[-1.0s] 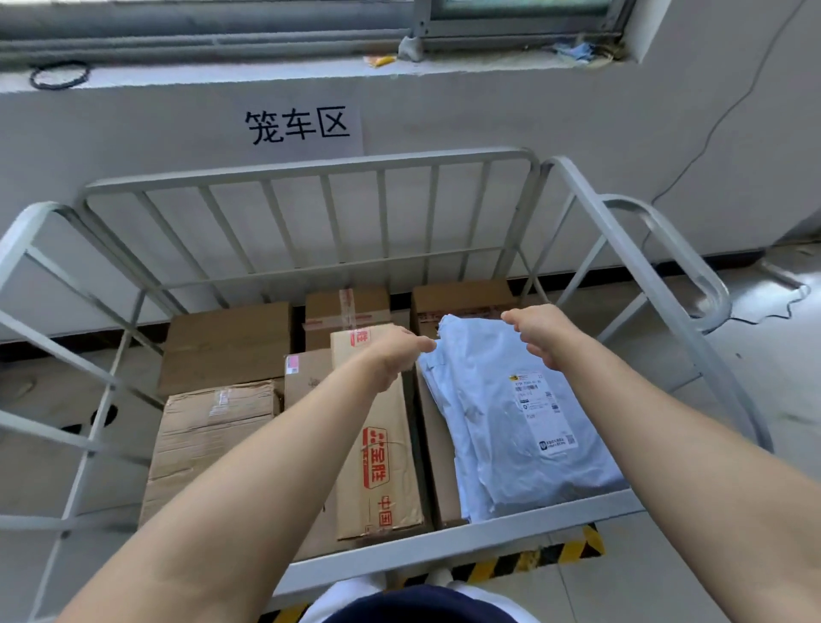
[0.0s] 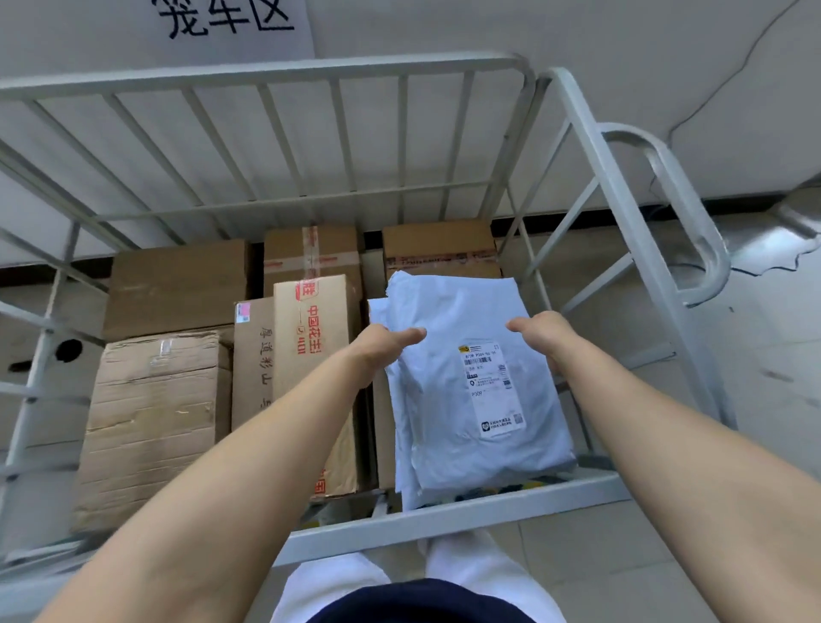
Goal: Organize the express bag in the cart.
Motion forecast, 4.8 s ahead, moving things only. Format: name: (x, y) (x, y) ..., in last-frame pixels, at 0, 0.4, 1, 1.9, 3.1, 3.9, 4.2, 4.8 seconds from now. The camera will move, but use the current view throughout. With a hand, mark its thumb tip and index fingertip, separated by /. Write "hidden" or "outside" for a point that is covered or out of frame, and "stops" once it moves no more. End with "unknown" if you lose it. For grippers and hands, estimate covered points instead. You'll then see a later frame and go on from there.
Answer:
light blue mailer bag with white label: (472, 383) (469, 381) (462, 380) (464, 390) (440, 383) (438, 357) (351, 286) (136, 395)
left hand: (426, 330)/(408, 338) (448, 348)/(388, 365) (418, 336)/(382, 360) (326, 369)/(265, 372) (410, 359)/(399, 344) (420, 333)/(391, 326) (327, 274)/(306, 262) (104, 391)/(100, 381)
right hand: (508, 322)/(529, 326) (489, 334)/(516, 349) (479, 334)/(512, 337) (477, 343)/(500, 359) (472, 352)/(486, 359) (460, 345)/(461, 358) (384, 273)/(384, 285) (168, 388)/(181, 390)

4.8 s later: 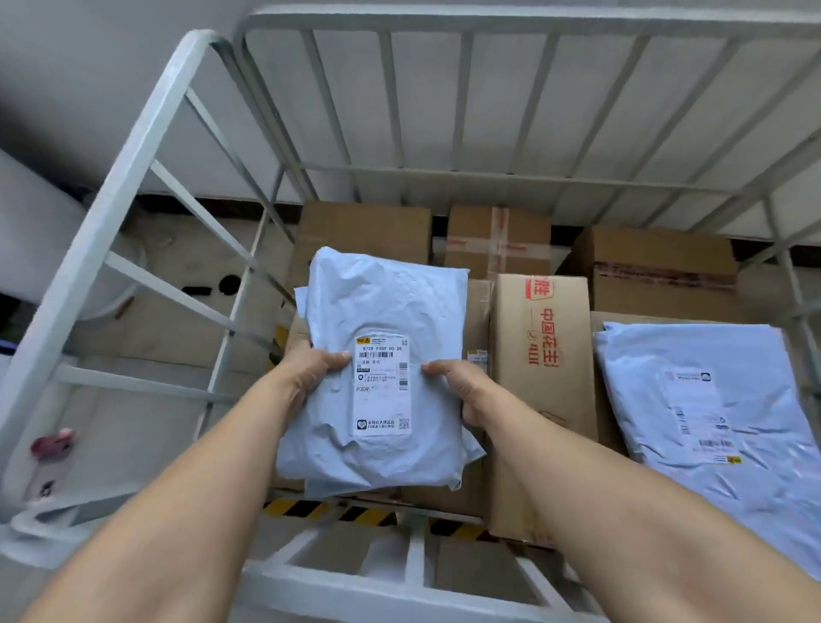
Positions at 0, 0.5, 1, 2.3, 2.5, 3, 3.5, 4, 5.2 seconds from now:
light blue mailer bag with white label: (381, 370) (341, 385) (343, 398) (693, 420) (775, 443) (770, 463) (683, 375) (322, 405) (367, 433)
light blue mailer bag with faint label: (712, 430) (712, 430) (712, 430) (712, 430) (712, 430) (712, 430) (712, 430) (712, 430) (679, 437)
left hand: (353, 358)/(342, 344) (316, 381)/(310, 373) (309, 388)/(294, 376) (587, 385)/(590, 364) (657, 411)/(644, 390) (695, 431)/(628, 403) (561, 334)/(541, 304) (271, 386)/(267, 368) (672, 435)/(653, 433)
right hand: (414, 370)/(416, 373) (378, 393)/(389, 394) (407, 393)/(410, 387) (752, 404)/(729, 405) outside/(818, 419) (784, 450)/(781, 446) (691, 346)/(703, 341) (376, 397)/(385, 394) (772, 454)/(775, 453)

